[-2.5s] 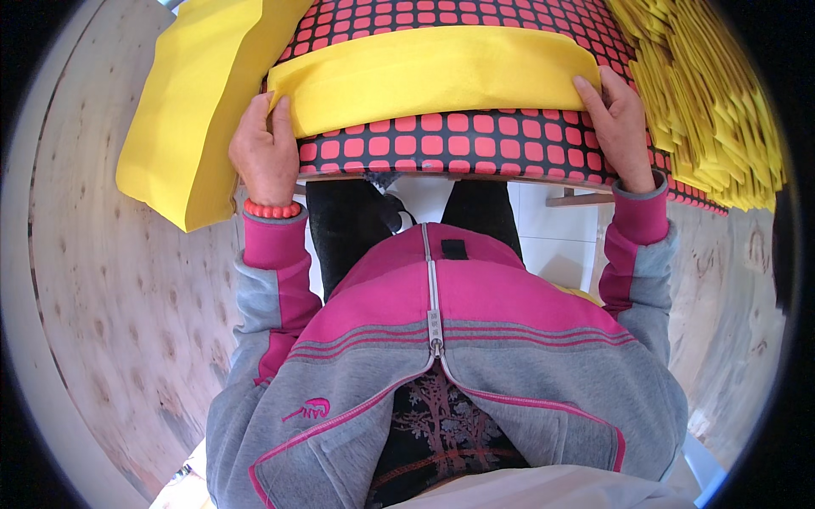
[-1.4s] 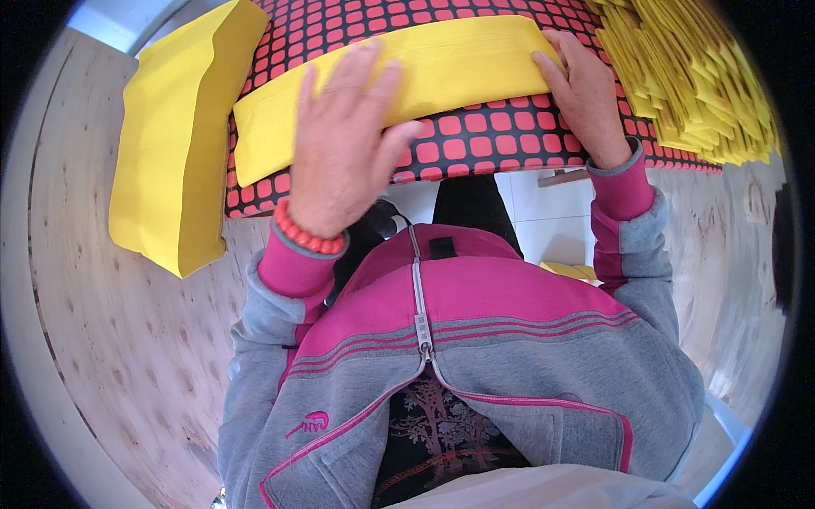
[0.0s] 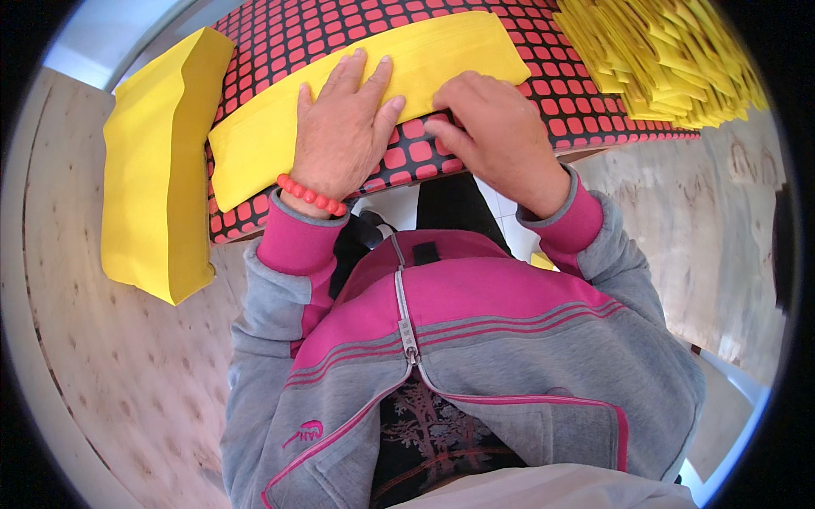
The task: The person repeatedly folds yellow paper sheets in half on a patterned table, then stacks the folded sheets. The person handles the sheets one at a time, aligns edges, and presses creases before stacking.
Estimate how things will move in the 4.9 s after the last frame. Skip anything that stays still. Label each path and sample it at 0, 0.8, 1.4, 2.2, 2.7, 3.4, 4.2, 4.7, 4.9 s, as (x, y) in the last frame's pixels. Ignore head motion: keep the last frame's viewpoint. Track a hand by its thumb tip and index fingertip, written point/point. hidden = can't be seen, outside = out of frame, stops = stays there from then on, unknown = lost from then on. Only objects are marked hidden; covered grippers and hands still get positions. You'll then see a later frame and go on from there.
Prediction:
folded yellow paper strip: (369, 84) (368, 85) (367, 85) (348, 99) (338, 101) (350, 97) (369, 89) (350, 101) (347, 102)
left hand: (396, 101)/(384, 61) (385, 98)/(380, 62) (396, 103)/(380, 62) (371, 135)/(353, 112) (296, 195)/(264, 172) (369, 96)/(345, 58) (372, 100)/(341, 56) (325, 200)/(288, 151) (322, 209)/(286, 166)
right hand: (437, 131)/(448, 106) (409, 134)/(400, 108) (480, 111)/(499, 98) (395, 79)/(391, 39) (389, 103)/(391, 35) (412, 71)/(411, 34) (512, 42)/(500, 13) (416, 68)/(405, 33) (411, 78)/(404, 35)

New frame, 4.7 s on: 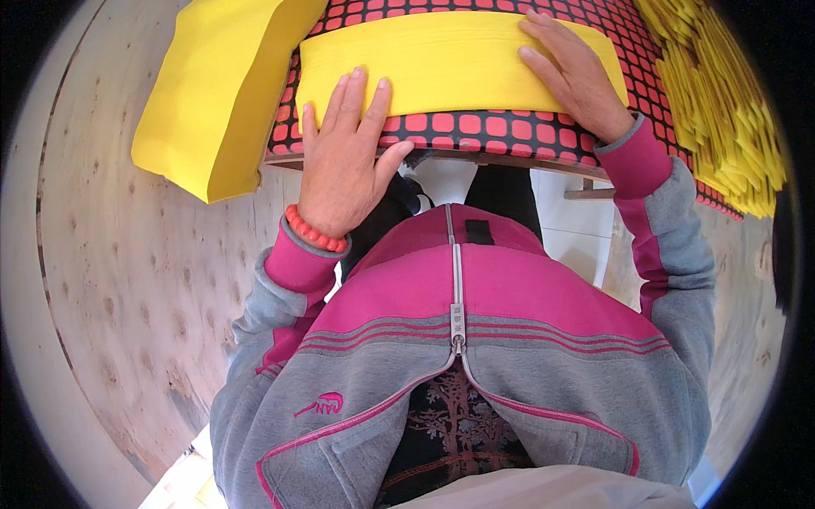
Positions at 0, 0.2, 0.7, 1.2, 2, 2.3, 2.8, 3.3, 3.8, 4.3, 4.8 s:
folded yellow paper strip: (461, 61) (459, 61) (463, 59) (462, 59) (475, 59) (485, 60) (482, 59) (476, 58) (471, 59) (469, 58) (464, 150)
left hand: (405, 146)/(385, 84) (404, 152)/(381, 97) (507, 53)/(480, 8) (392, 71)/(363, 29) (374, 77)/(351, 38) (430, 54)/(418, 19) (363, 67)/(342, 32) (397, 85)/(376, 38) (431, 69)/(413, 23) (428, 178)/(443, 148) (451, 151)/(480, 139)
right hand: (529, 56)/(527, 22) (521, 64)/(525, 23) (522, 63)/(525, 24) (525, 45)/(521, 18) (582, 58)/(584, 34) (531, 33)/(530, 7) (584, 45)/(583, 26) (565, 73)/(558, 44) (511, 55)/(504, 27) (576, 23)/(572, 6) (584, 162)/(584, 164)

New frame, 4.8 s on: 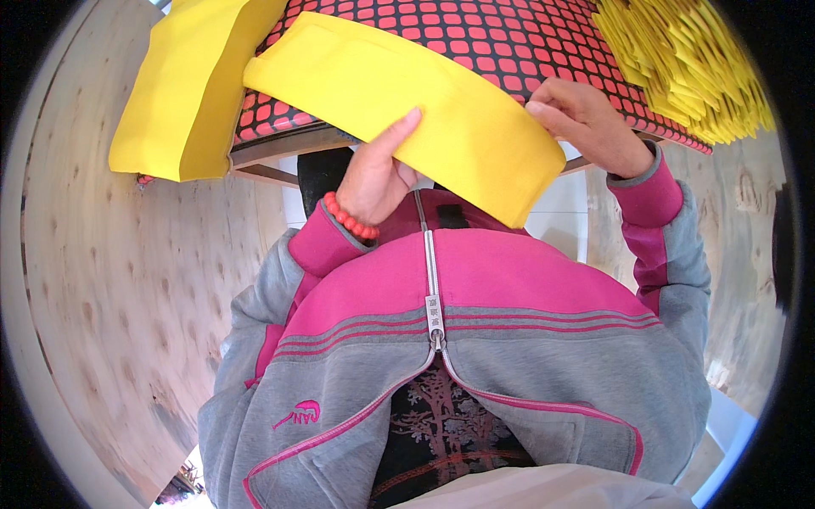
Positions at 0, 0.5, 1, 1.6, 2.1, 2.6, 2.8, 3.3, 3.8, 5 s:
folded yellow paper strip: (414, 102) (450, 99) outside outside (409, 8) (401, 24) stops
left hand: (405, 111)/(432, 102) (437, 100)/(447, 78) unknown
right hand: (533, 104)/(536, 109) outside/(378, 27) unknown

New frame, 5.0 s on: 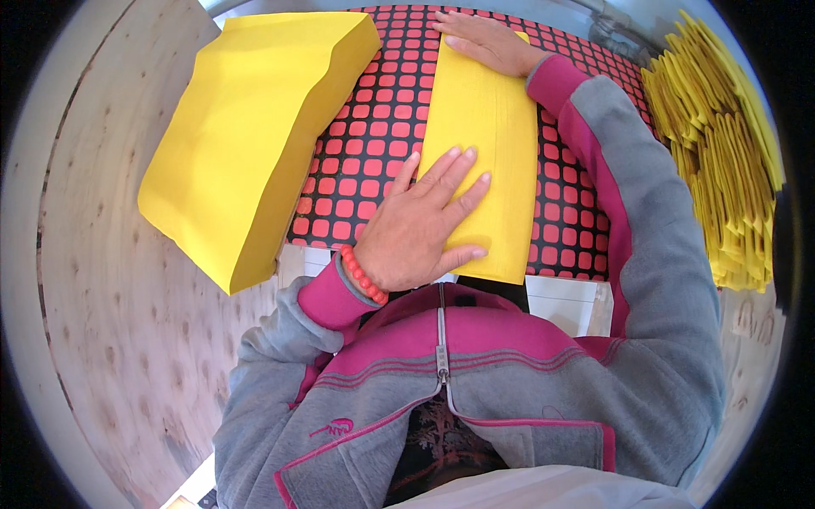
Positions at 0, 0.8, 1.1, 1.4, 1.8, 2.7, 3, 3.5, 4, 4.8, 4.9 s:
folded yellow paper strip: (481, 140) (481, 140) (481, 140) (481, 140) (481, 140) (483, 137) (498, 158) (530, 186) (565, 194) (569, 256) (577, 286)
left hand: (477, 250)/(483, 178) (450, 112)/(454, 76) (477, 186)/(486, 150) (453, 306)/(473, 243) (377, 261)/(409, 262) (406, 229)/(430, 235) (437, 259)/(453, 273) (532, 314)/(528, 329) (519, 308)/(519, 324) (434, 226)/(499, 236) (447, 233)/(491, 239)
right hand: (448, 46)/(435, 24) (452, 60)/(436, 37) (452, 58)/(435, 36) (455, 56)/(439, 33) (477, 44)/(467, 20) (486, 296)/(469, 272) (487, 298)/(464, 269) (543, 283)/(544, 254) (600, 283)/(593, 265) (639, 352)/(642, 334) (643, 355)/(647, 332)

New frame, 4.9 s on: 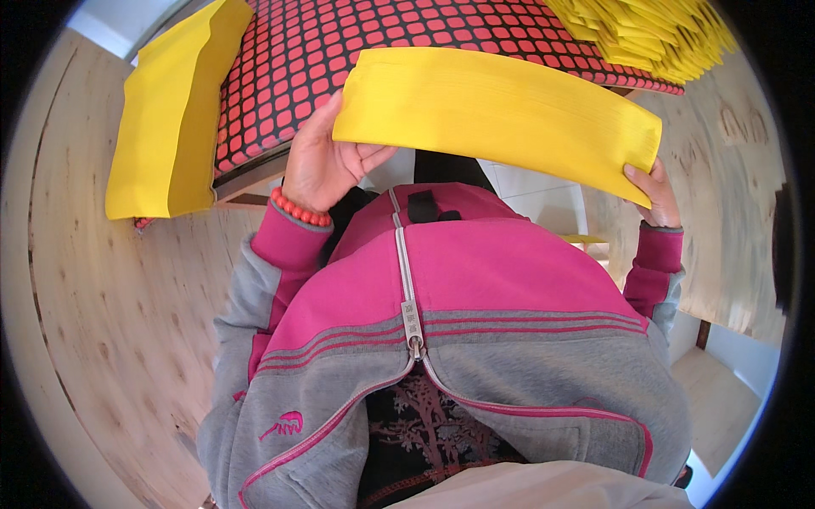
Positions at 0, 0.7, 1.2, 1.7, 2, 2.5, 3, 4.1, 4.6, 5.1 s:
folded yellow paper strip: (502, 108) outside hidden hidden hidden hidden hidden hidden hidden hidden
unfolded yellow paper sheet: (158, 112) (158, 112) (158, 112) (158, 112) (158, 112) (158, 112) (158, 112) (158, 112) (158, 112) (164, 144)
left hand: (330, 95)/(381, 91) outside unknown

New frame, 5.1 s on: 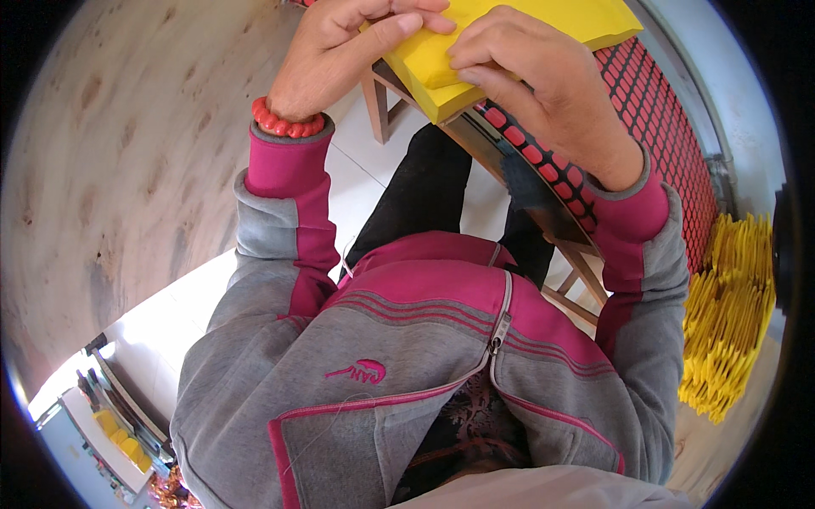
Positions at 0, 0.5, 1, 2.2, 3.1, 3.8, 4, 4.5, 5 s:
unfolded yellow paper sheet: (490, 6) (492, 1) outside outside outside outside stops
left hand: (409, 24)/(431, 14) (413, 63)/(412, 55) (397, 32)/(401, 23) (398, 34)/(393, 26) (411, 55)/(431, 52) (413, 48)/(424, 46) (413, 46)/(422, 44) (409, 52)/(420, 51) (407, 54)/(419, 52)
right hand: (467, 78)/(464, 63) (468, 72)/(476, 60) (464, 79)/(473, 56) (464, 78)/(479, 63) (739, 185)/(762, 159) unknown

